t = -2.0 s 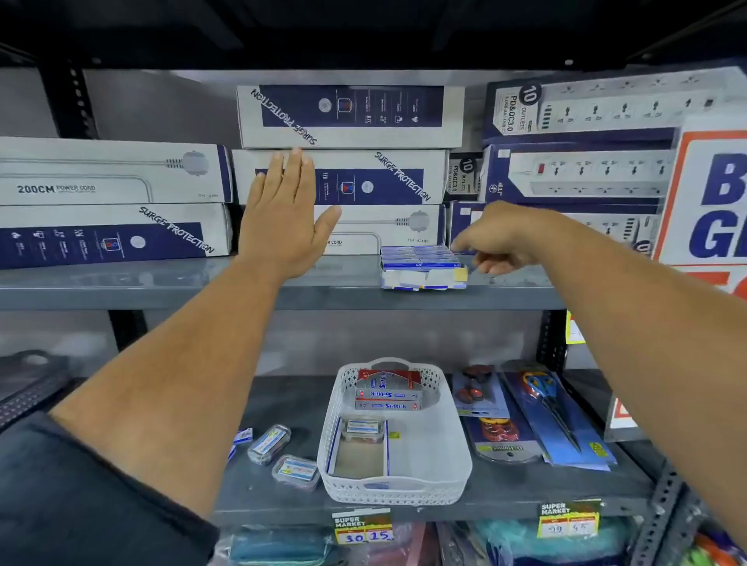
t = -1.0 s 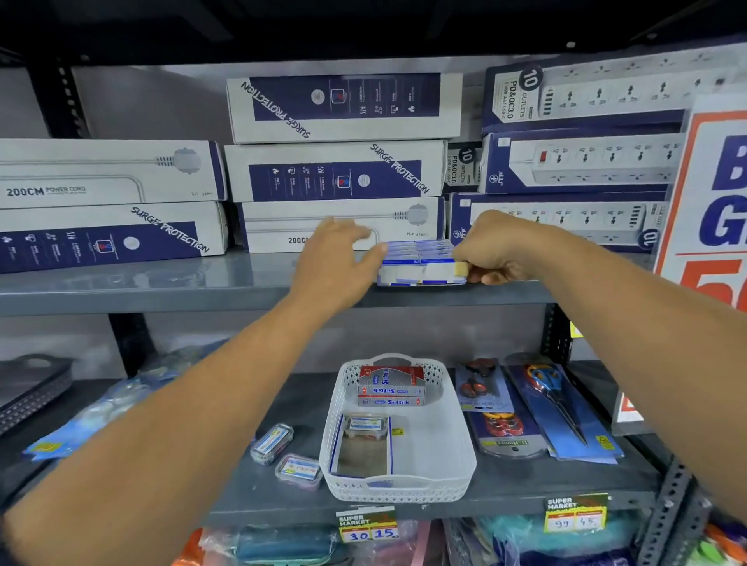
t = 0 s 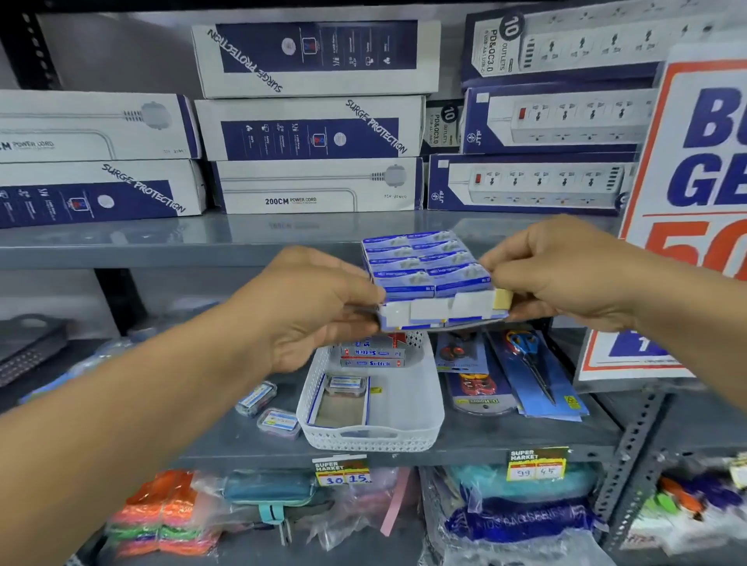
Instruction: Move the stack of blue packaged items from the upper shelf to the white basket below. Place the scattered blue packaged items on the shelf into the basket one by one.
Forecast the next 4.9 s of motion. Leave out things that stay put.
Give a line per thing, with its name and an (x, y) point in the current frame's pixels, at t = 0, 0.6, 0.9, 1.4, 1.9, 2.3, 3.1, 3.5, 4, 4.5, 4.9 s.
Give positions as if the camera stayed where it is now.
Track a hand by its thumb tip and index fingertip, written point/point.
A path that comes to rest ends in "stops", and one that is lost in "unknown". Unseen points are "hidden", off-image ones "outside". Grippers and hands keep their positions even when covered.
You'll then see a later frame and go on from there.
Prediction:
cardboard tray of blue eraser packs: (432, 280) (406, 365) (397, 360) (391, 380) (388, 386) (388, 389) (383, 390) (363, 378) stops
small clear plastic case with label: (279, 421) (279, 421) (279, 421) (279, 421) (279, 421) (279, 421) (279, 421) (279, 421) (279, 421) (266, 414) (295, 350)
left hand: (380, 298)/(381, 292) (368, 395)/(379, 384) (370, 390)/(378, 387) (372, 398)/(372, 396) (368, 407)/(369, 398) (367, 407)/(367, 398) (325, 363)/(322, 360) (236, 453)/(218, 430) (241, 458)/(226, 442) (245, 459)/(230, 439) (247, 461)/(230, 440)
right hand: (485, 284)/(467, 290) (454, 379)/(437, 386) (434, 375)/(434, 379) (434, 396)/(429, 392) (432, 409)/(423, 407) (434, 405)/(423, 405) (426, 404)/(423, 404) (393, 381)/(391, 367) (285, 375)/(286, 360) (280, 426)/(286, 410) (299, 366)/(305, 354)

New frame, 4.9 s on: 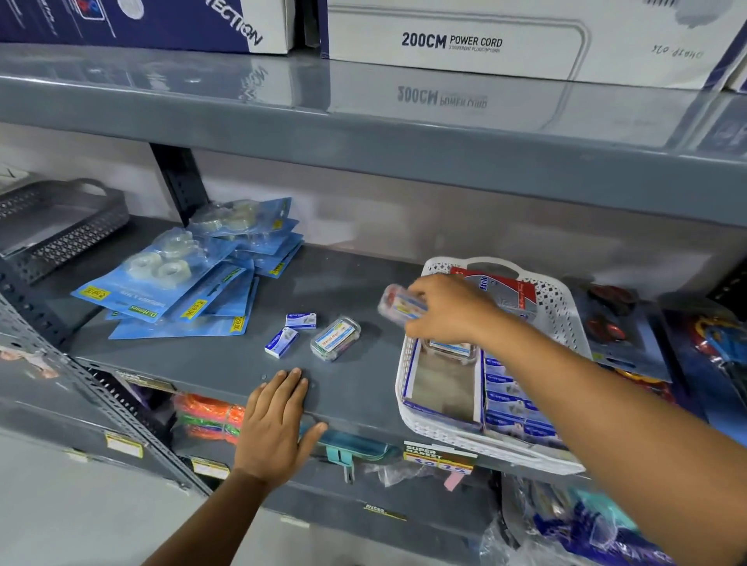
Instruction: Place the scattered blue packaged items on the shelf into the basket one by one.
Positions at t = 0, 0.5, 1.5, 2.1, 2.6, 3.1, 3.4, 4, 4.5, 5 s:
small clear plastic case with label: (403, 306) (440, 363) stops
small clear plastic case with label: (335, 337) (335, 337) (335, 337) (333, 341) (438, 317) (443, 389) (440, 394) stops
right hand: (407, 330)/(411, 308) (446, 387)/(449, 363) (415, 336)/(402, 309) (357, 340)/(337, 326) (439, 341)/(444, 319) (448, 415)/(448, 381) (446, 425)/(457, 396) (367, 316)/(362, 302) (315, 322)/(310, 307) (324, 316)/(315, 304)

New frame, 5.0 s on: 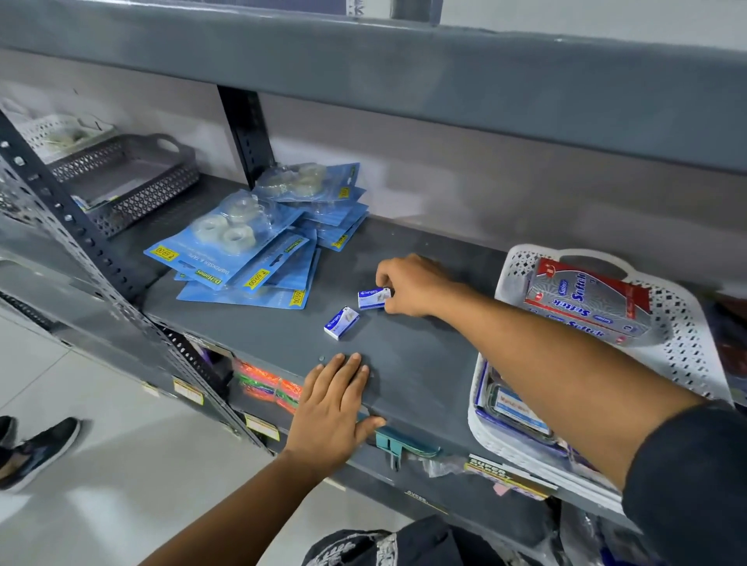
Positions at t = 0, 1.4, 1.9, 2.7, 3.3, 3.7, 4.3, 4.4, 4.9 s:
small blue and white eraser pack: (373, 299) (641, 462) hidden hidden hidden hidden hidden hidden hidden
small blue and white eraser pack: (341, 323) (341, 323) (341, 323) (341, 323) (341, 323) (377, 309) (695, 454) (706, 488) (690, 496)
right hand: (389, 301)/(380, 286) (624, 486)/(613, 458) (638, 475)/(619, 464) (416, 310)/(399, 300) (365, 323)/(338, 309) (397, 311)/(381, 292) (731, 474)/(695, 445) outside/(705, 472) (728, 511)/(685, 477)

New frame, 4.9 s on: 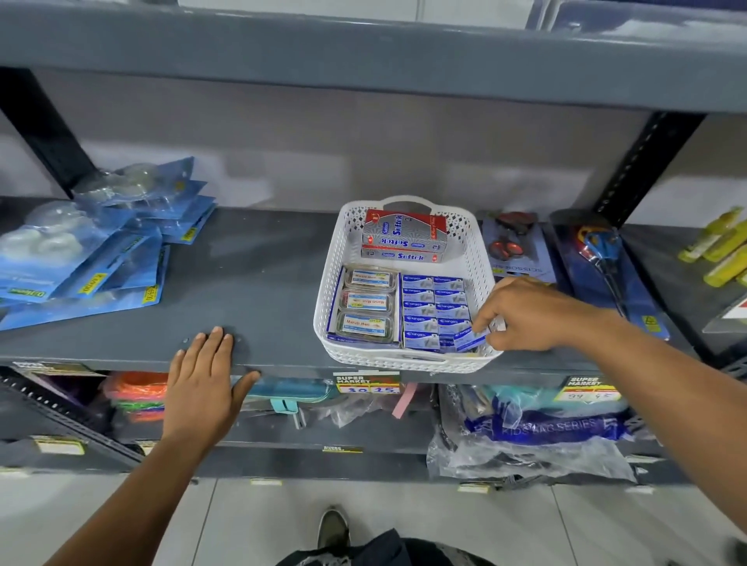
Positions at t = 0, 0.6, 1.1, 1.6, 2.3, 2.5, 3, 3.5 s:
small blue and white eraser pack: (469, 340) (458, 342) (453, 342) (450, 341) hidden hidden hidden hidden
left hand: (255, 368)/(223, 345) (257, 367)/(225, 346) (257, 368)/(225, 345) (256, 370)/(225, 346) (255, 371)/(225, 347) (254, 369)/(226, 346) (309, 344)/(275, 304) (383, 320)/(366, 325)
right hand: (488, 339)/(467, 329) (473, 346)/(461, 333) (465, 347)/(454, 343) (449, 342)/(438, 324) (426, 329)/(423, 317) (414, 320)/(406, 301) (433, 324)/(430, 311) (434, 331)/(434, 307)

